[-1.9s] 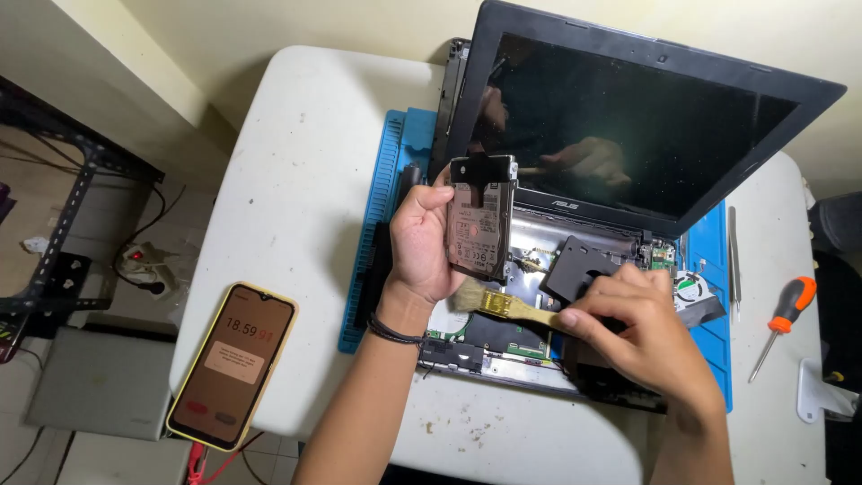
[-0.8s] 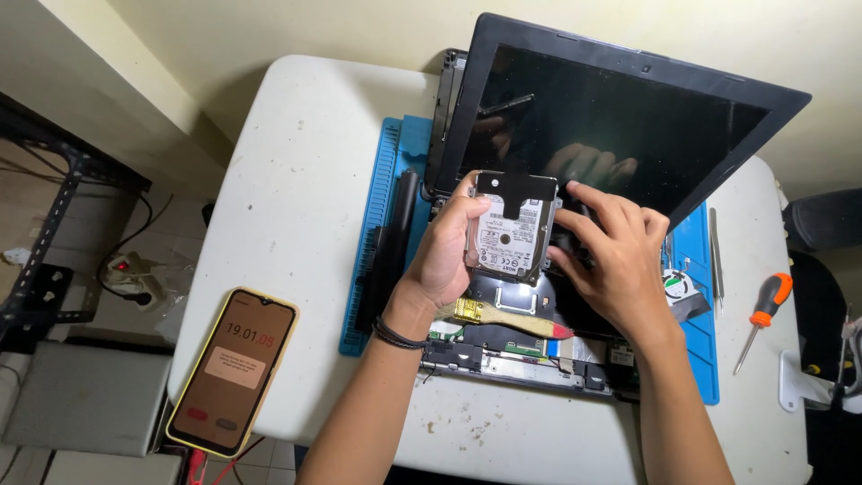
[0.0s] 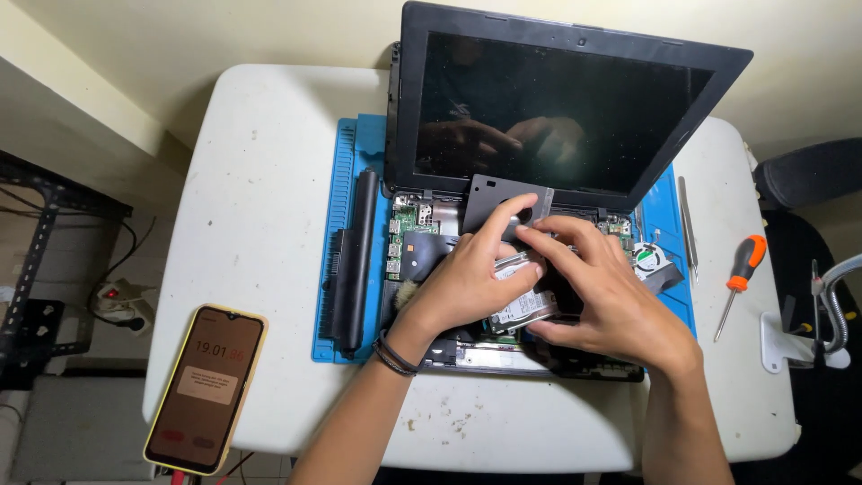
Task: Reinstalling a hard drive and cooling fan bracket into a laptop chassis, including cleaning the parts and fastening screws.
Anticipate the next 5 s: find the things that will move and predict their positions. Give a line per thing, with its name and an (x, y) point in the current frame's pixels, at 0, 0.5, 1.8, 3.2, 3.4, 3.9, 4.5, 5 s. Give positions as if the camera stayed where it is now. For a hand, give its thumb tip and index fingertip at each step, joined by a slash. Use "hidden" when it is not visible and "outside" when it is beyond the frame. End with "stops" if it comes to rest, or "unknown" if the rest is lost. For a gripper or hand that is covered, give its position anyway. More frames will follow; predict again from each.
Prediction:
silver laptop hard drive in caddy: (523, 294) (576, 285) (564, 283) stops
left hand: (538, 270)/(535, 198) (508, 256)/(524, 247) (512, 264)/(507, 251) (518, 274)/(512, 260) stops
right hand: (533, 327)/(518, 234) (580, 328)/(580, 253) (563, 328)/(567, 252) (595, 294)/(592, 280) (598, 293)/(597, 277) (609, 290)/(616, 288) (615, 283)/(628, 303) (607, 282)/(609, 296)

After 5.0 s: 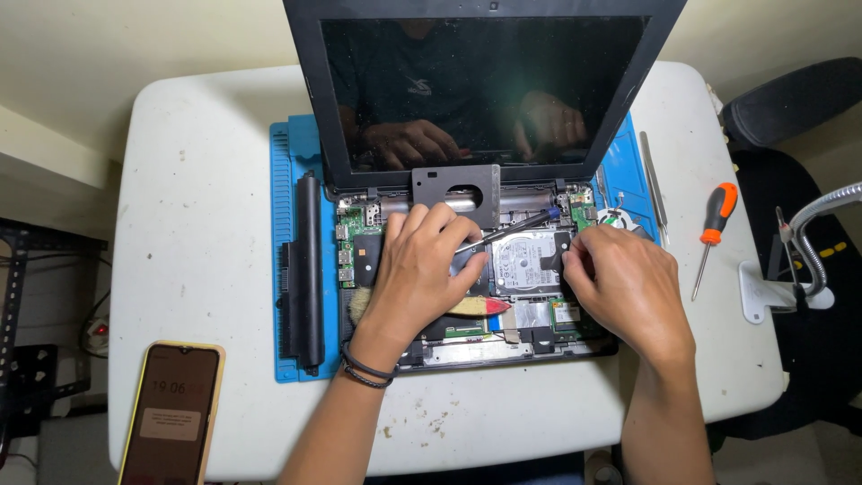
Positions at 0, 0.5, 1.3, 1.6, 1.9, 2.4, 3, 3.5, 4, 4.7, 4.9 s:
black precision screwdriver with blue cap: (515, 228) (515, 228) (522, 225) (522, 225) (523, 225) (526, 227) (560, 216) (577, 213) (577, 184) (579, 204) (578, 209)
left hand: (481, 260)/(476, 244) (482, 260)/(477, 245) (483, 260)/(478, 245) (483, 260)/(477, 246) (484, 261)/(477, 247) (476, 247)/(474, 248) (473, 245)/(474, 231) (468, 230)/(468, 218) (467, 222)/(461, 215) (475, 232)/(473, 226) (473, 231)/(472, 228)
right hand: (574, 255)/(579, 269) (571, 255)/(577, 268) (569, 257)/(577, 268) (568, 256)/(575, 263) (568, 255)/(578, 265) (549, 247)/(554, 237) (572, 217)/(575, 210) (591, 221)/(603, 205) (589, 186)/(586, 171) (602, 196)/(600, 187) (599, 205)/(598, 194)

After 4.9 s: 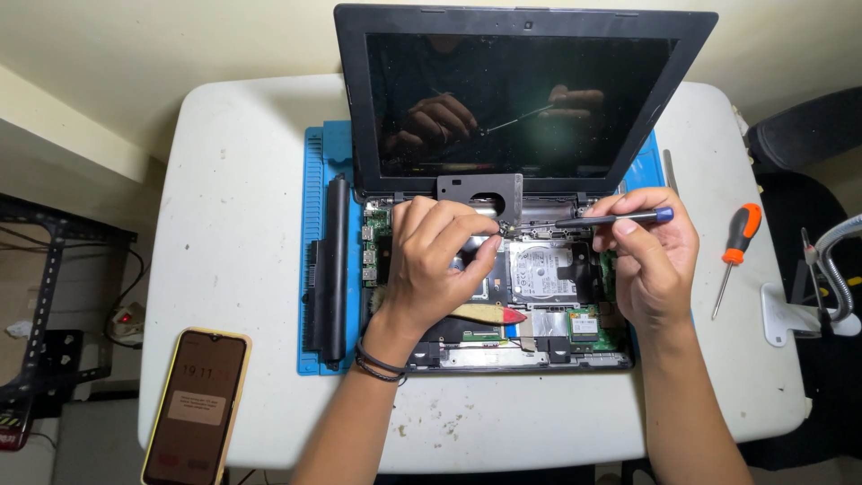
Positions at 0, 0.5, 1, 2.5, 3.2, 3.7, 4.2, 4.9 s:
black precision screwdriver with blue cap: (601, 221) (602, 224) (603, 221) (601, 230) (680, 230) stops
left hand: (498, 237)/(497, 234) (499, 237)/(497, 226) (500, 238)/(498, 234) (487, 243)/(490, 248) (493, 235)/(487, 242) (507, 252)/(494, 239) (495, 243)/(492, 242) (490, 244)/(497, 219)
right hand: (622, 218)/(621, 208) (622, 225)/(626, 213) (624, 221)/(627, 209) (619, 225)/(621, 217) (719, 227)/(722, 220) stops

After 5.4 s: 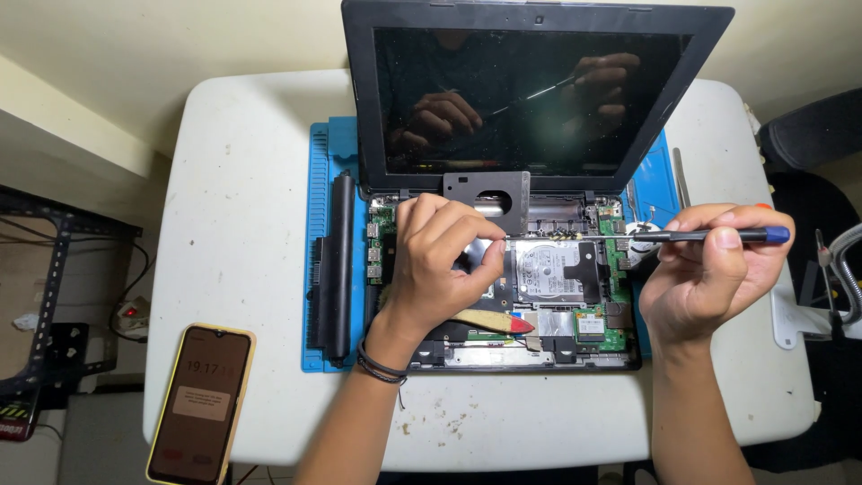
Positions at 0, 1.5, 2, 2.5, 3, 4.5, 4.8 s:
black precision screwdriver with blue cap: (680, 236) (666, 248) (661, 251) (676, 256) (674, 257) (722, 245) (715, 236)
left hand: (494, 238)/(495, 244) (503, 255)/(507, 259) (504, 256)/(505, 257) (513, 252)/(509, 244) stops
right hand: (722, 228)/(724, 223) (690, 234)/(711, 240) (683, 239)/(704, 248) (714, 245)/(729, 245) (706, 247)/(723, 247) (759, 239)/(773, 248) (747, 226)/(759, 230)

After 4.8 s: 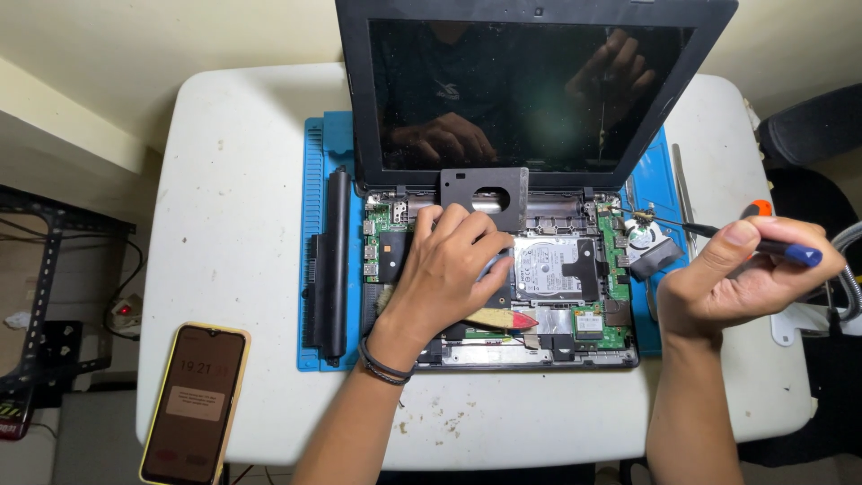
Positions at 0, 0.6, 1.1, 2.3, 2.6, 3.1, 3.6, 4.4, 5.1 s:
black precision screwdriver with blue cap: (717, 233) (718, 231) (720, 227) (711, 197) (718, 193) (714, 196) stops
left hand: (508, 255)/(507, 245) (510, 248)/(509, 244) (600, 261)/(599, 250) (608, 277)/(608, 233) stops
right hand: (750, 223)/(762, 227) (739, 222)/(753, 225) (741, 219)/(753, 218) (709, 188)/(788, 172) (744, 197)/(818, 161) (725, 195)/(790, 172) (718, 192)/(796, 182) (712, 192)/(788, 186) (720, 203)/(787, 178)

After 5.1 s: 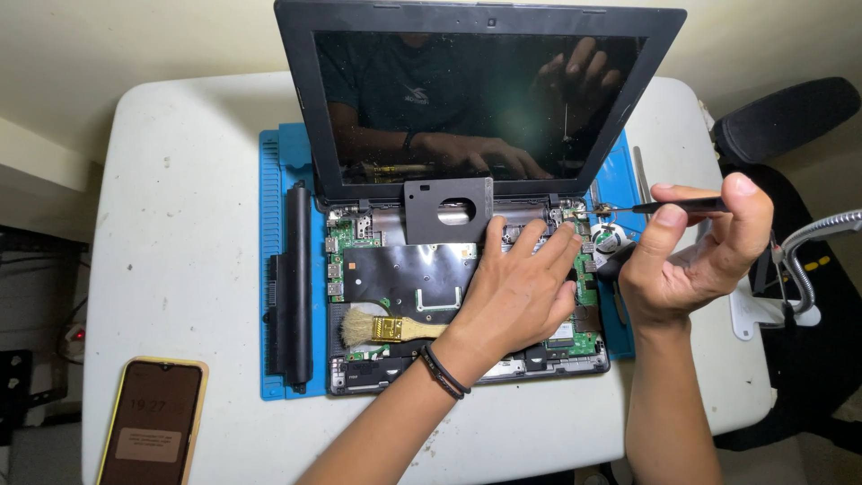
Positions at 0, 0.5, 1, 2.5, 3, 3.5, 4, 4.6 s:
black precision screwdriver with blue cap: (669, 206) (674, 201) (670, 205) (670, 201) (700, 209) (659, 213) stops
left hand: (572, 283)/(575, 238) (572, 283)/(576, 237) (531, 267)/(574, 231) (492, 237)/(532, 230) (506, 233)/(531, 202) (524, 235)/(523, 229) (515, 228)/(517, 240) (516, 229)/(519, 242)
right hand: (676, 209)/(737, 185) (678, 199)/(746, 178) (661, 198)/(722, 189) (658, 191)/(725, 179) (711, 202)/(811, 188) (679, 211)/(758, 183) (675, 212)/(754, 181) (674, 214)/(753, 177)

